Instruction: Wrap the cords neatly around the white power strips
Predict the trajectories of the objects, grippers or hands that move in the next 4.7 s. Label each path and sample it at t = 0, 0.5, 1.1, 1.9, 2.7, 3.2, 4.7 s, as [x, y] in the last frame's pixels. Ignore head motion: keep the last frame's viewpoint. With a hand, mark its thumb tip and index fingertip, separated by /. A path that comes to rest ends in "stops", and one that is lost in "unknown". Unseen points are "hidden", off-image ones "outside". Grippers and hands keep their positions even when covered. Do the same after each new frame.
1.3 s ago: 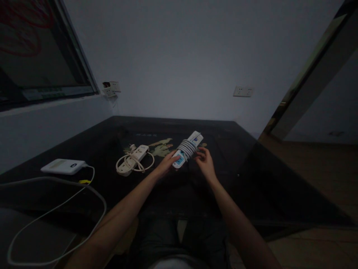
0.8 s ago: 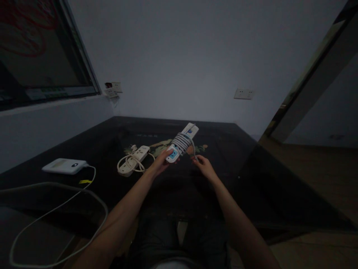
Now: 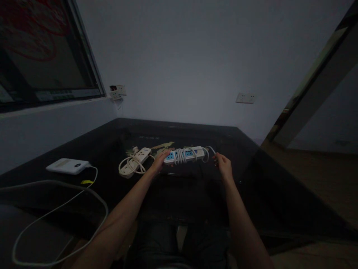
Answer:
white power strip with blue sockets and cord: [184, 155] [175, 146] [186, 160] [180, 147] [184, 157] [186, 164] [185, 160]
left hand: [171, 152]/[174, 153] [164, 148]/[165, 150] [174, 155]/[175, 158] [165, 148]/[169, 150] [172, 154]/[173, 156] [173, 156]/[175, 159] [174, 156]/[174, 158]
right hand: [216, 152]/[213, 159] [209, 158]/[206, 166] [225, 151]/[219, 156] [197, 162]/[196, 169] [216, 154]/[211, 161] [223, 151]/[216, 155] [229, 151]/[223, 161]

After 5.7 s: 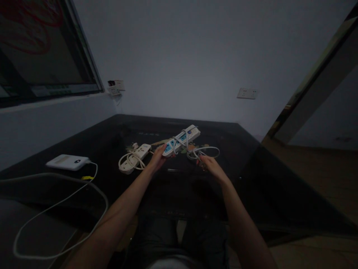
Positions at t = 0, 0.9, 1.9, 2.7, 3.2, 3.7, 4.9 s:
white power strip with blue sockets and cord: [181, 140] [184, 155] [181, 146] [175, 146] [183, 150] [181, 153] [177, 154]
left hand: [168, 144]/[171, 146] [174, 152]/[175, 151] [164, 144]/[168, 146] [164, 145]/[164, 147] [170, 148]/[171, 150] [167, 147]/[169, 148] [177, 156]/[173, 147]
right hand: [200, 155]/[198, 163] [232, 148]/[225, 159] [212, 149]/[208, 153] [206, 152]/[202, 147] [198, 158]/[200, 156] [205, 154]/[209, 152] [206, 153]/[205, 151]

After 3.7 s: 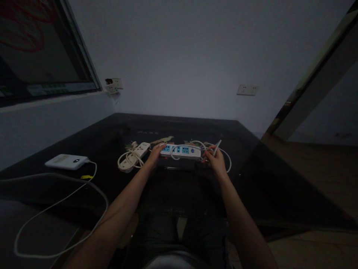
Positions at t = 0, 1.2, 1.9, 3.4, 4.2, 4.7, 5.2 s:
white power strip with blue sockets and cord: [181, 151] [177, 151] [184, 165] [183, 165] [182, 166] stops
left hand: [166, 145]/[169, 146] [176, 154]/[173, 145] [186, 173]/[186, 161] [180, 158]/[187, 158] [182, 157]/[186, 156] [188, 155]/[190, 145] [198, 155]/[198, 152]
right hand: [204, 152]/[209, 150] [206, 150]/[205, 148] [205, 151]/[204, 149] [188, 167]/[183, 165] [190, 161]/[187, 161] [189, 172]/[182, 172] [194, 163]/[188, 162]

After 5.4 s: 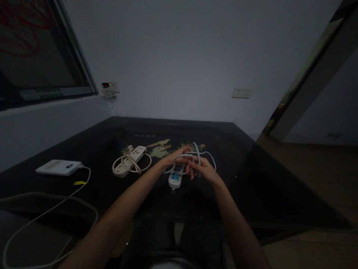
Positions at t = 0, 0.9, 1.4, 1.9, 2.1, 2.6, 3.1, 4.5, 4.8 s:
left hand: [193, 162]/[193, 155] [186, 161]/[184, 150] [184, 156]/[183, 153] [181, 151]/[182, 153] [181, 151]/[183, 154] [181, 152]/[182, 155] [179, 150]/[177, 155] [195, 176]/[195, 178] [191, 161]/[190, 161]
right hand: [190, 163]/[185, 162] [197, 154]/[197, 158] [198, 155]/[197, 154] [207, 157]/[203, 150] [214, 149]/[208, 147] [218, 132]/[216, 133] [195, 146]/[196, 144] [200, 152]/[200, 145] [201, 151]/[202, 141]

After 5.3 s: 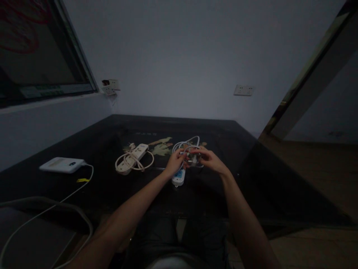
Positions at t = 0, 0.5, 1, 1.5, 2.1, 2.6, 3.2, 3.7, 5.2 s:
left hand: [189, 153]/[188, 152] [186, 152]/[188, 153] [176, 152]/[176, 145] [174, 147]/[174, 145] [171, 145]/[168, 143] [171, 146]/[168, 143] [176, 158]/[185, 156] [174, 160]/[176, 159] [180, 154]/[181, 155]
right hand: [198, 160]/[191, 153] [199, 152]/[193, 150] [205, 148]/[202, 149] [243, 138]/[235, 143] [271, 146]/[263, 148] unknown

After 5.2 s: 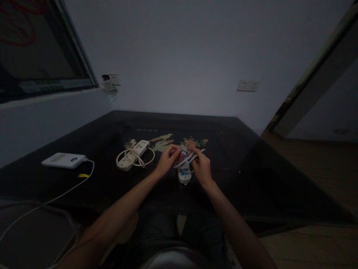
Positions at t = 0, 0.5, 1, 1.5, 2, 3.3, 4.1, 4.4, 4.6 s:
left hand: [181, 151]/[182, 152] [172, 143]/[173, 143] [178, 148]/[176, 144] [159, 137]/[159, 134] [130, 128]/[135, 126] [175, 157]/[172, 160] unknown
right hand: [193, 159]/[187, 149] [204, 154]/[200, 144] [180, 158]/[182, 148] [182, 162]/[183, 157] [185, 162]/[187, 157] [184, 161]/[183, 159] [178, 164]/[177, 160] [179, 163]/[178, 154] [180, 163]/[179, 154]

